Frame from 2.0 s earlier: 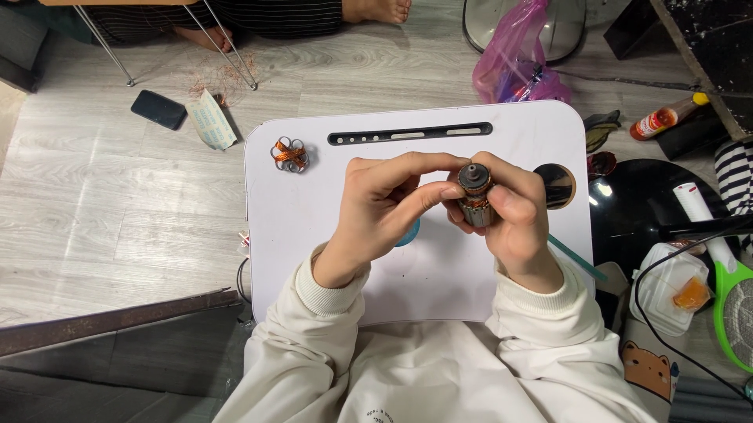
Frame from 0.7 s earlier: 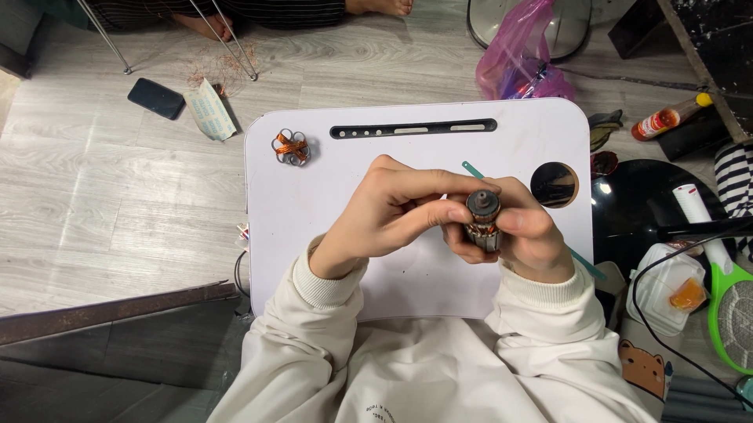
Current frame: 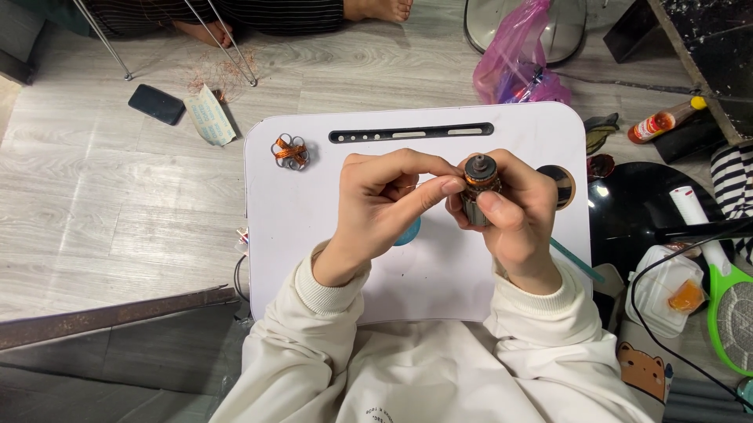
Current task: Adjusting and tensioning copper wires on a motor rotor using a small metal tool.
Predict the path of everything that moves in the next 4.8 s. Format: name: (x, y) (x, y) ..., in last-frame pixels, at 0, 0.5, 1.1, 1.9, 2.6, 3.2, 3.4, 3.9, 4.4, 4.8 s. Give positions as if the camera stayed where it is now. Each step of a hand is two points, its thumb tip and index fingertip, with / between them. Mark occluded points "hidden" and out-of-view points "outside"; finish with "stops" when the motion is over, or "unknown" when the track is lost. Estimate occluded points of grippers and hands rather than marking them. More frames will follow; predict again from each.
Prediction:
motor rotor with copper windings: (479, 187) (486, 196) (489, 200) (489, 213) (484, 229) (467, 237) (469, 216) (480, 215) (486, 212) (476, 201)
left hand: (456, 184)/(456, 173) (460, 192)/(460, 185) (465, 197)/(465, 190) (475, 206)/(487, 181) (468, 223)/(488, 194) (456, 224)/(475, 208) (455, 215)/(470, 190) (466, 214)/(478, 190) (470, 208)/(482, 194) (465, 201)/(478, 179)
right hand: (480, 195)/(461, 188) (502, 197)/(471, 198) (496, 208)/(472, 207) (503, 221)/(463, 236) (483, 257)/(465, 263) (483, 249)/(443, 242) (492, 224)/(431, 197) (502, 224)/(437, 199) (493, 233)/(447, 216) (470, 219)/(462, 191)

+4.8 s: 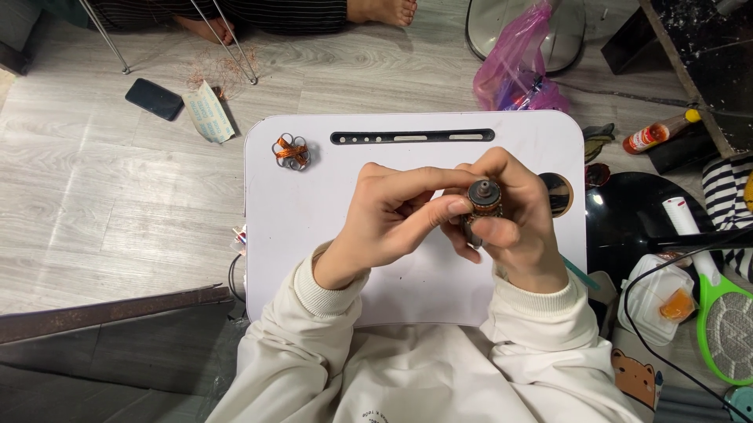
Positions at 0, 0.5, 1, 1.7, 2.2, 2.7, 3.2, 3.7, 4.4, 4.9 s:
motor rotor with copper windings: (484, 206) (486, 190) (496, 192) (497, 203) (501, 203) (490, 195) (496, 200) (501, 204) (486, 184) (493, 197)
left hand: (473, 205)/(487, 184) (466, 189)/(473, 175) (469, 190)/(472, 190) (475, 203)/(479, 198) (476, 199)/(479, 198) (465, 195)/(466, 190) (476, 200)/(482, 196) (484, 207)/(491, 203) (467, 185)/(472, 182) (472, 191)/(476, 190)
right hand: (476, 223)/(468, 195) (500, 186)/(468, 185) (503, 197)/(474, 189) (501, 213)/(473, 215) (474, 225)/(473, 215) (471, 215)/(485, 186) (505, 207)/(479, 199) (496, 219)/(482, 212) (484, 192)/(475, 178) (502, 193)/(472, 193)

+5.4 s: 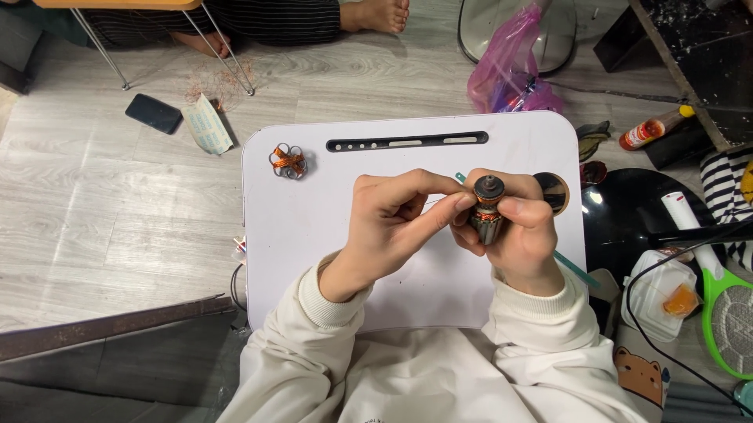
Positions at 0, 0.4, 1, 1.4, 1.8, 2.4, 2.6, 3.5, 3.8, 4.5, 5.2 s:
motor rotor with copper windings: (487, 206) (485, 207) (477, 190) (471, 189) (479, 194) (487, 191) (487, 193) (490, 203) (493, 206) (497, 211) (480, 194)
left hand: (465, 198)/(468, 195) (464, 203)/(467, 198) (449, 187)/(451, 185) (455, 188)/(456, 185) (461, 191)/(464, 188) (462, 200)/(468, 198) (461, 201)/(464, 198) (466, 201)/(470, 198) (467, 203)/(471, 198) (472, 207)/(476, 202) (465, 201)/(466, 194)
right hand: (500, 203)/(462, 216) (493, 211)/(462, 218) (462, 212)/(483, 178) (464, 201)/(468, 179) (493, 195)/(480, 187) (494, 194)/(493, 187) (493, 199)/(490, 190) (494, 209)/(487, 202) (495, 215)/(490, 210) (486, 225)/(483, 216) (487, 207)/(476, 190)

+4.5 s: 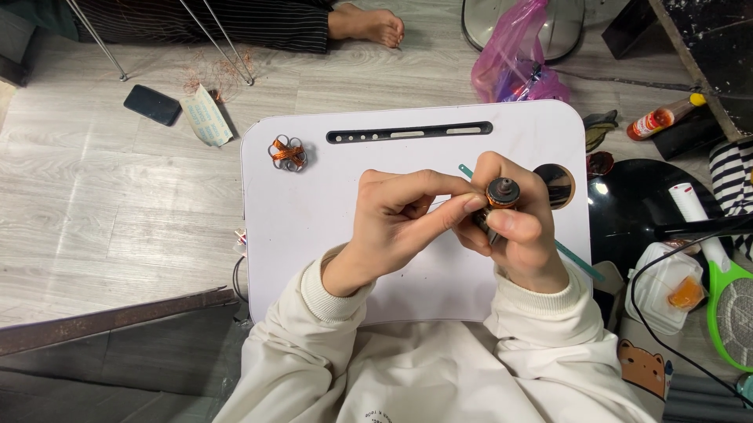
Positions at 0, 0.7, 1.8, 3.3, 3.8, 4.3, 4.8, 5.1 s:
motor rotor with copper windings: (500, 204) (483, 187) (496, 208) (490, 200) (489, 201) (494, 202) (501, 210) (498, 205)
left hand: (474, 201)/(478, 196) (467, 195)/(468, 188) (474, 213)/(475, 209) (464, 203)/(467, 194) (458, 201)/(462, 191) (461, 204)/(466, 198) (471, 213)/(477, 206) (467, 208)/(472, 202)
right hand: (488, 219)/(485, 210) (490, 201)/(478, 184) (503, 225)/(479, 225) (483, 207)/(494, 183) (480, 214)/(489, 184) (503, 205)/(493, 184) (513, 219)/(495, 195) (487, 224)/(490, 197)

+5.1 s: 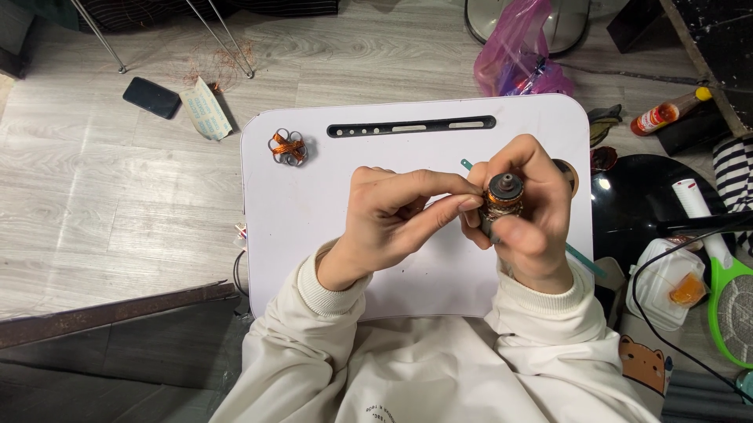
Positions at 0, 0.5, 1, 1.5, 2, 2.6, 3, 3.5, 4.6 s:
motor rotor with copper windings: (504, 200) (483, 181) (497, 189) (503, 194) (502, 199) (507, 202) (504, 200) (494, 189) (484, 174)
left hand: (472, 203)/(478, 196) (458, 184)/(461, 180) (473, 194)/(478, 190) (478, 205)/(482, 195) (475, 209)/(480, 196) (482, 205)/(488, 199) (473, 201)/(476, 195) (466, 192)/(467, 186) (458, 174)/(459, 167)
right hand: (492, 219)/(496, 191) (474, 192)/(470, 166) (510, 199)/(480, 178) (507, 208)/(479, 189) (507, 214)/(480, 201) (494, 219)/(483, 219) (474, 215)/(502, 182) (465, 212)/(480, 180) (463, 189)/(473, 171)

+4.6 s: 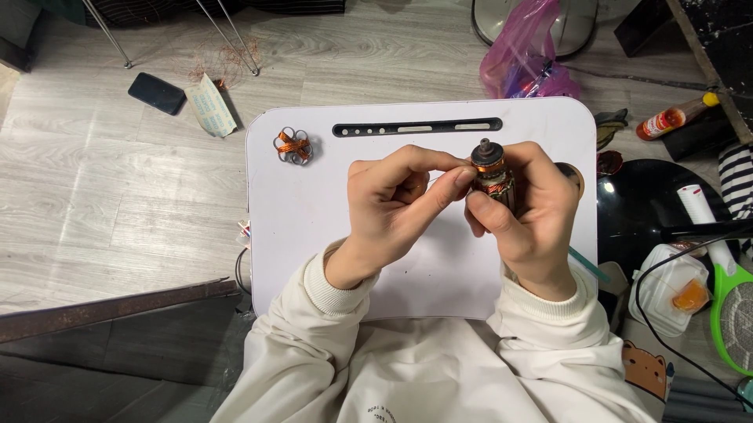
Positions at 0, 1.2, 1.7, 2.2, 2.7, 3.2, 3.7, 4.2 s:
motor rotor with copper windings: (491, 174) (505, 196) (513, 207) (513, 211) (513, 210) (505, 205) (502, 191) (504, 196)
left hand: (465, 174)/(466, 166) (472, 184)/(477, 177) (484, 198)/(490, 189) (484, 204)/(490, 196) (483, 204)/(489, 196) (479, 190)/(482, 182) (479, 188)/(482, 180) (481, 191)/(487, 184)
right hand: (469, 189)/(480, 171) (511, 192)/(480, 189) (521, 208)/(488, 214) (522, 218)/(491, 222) (517, 221)/(487, 224) (499, 212)/(501, 189) (507, 199)/(475, 199) (500, 204)/(480, 207)

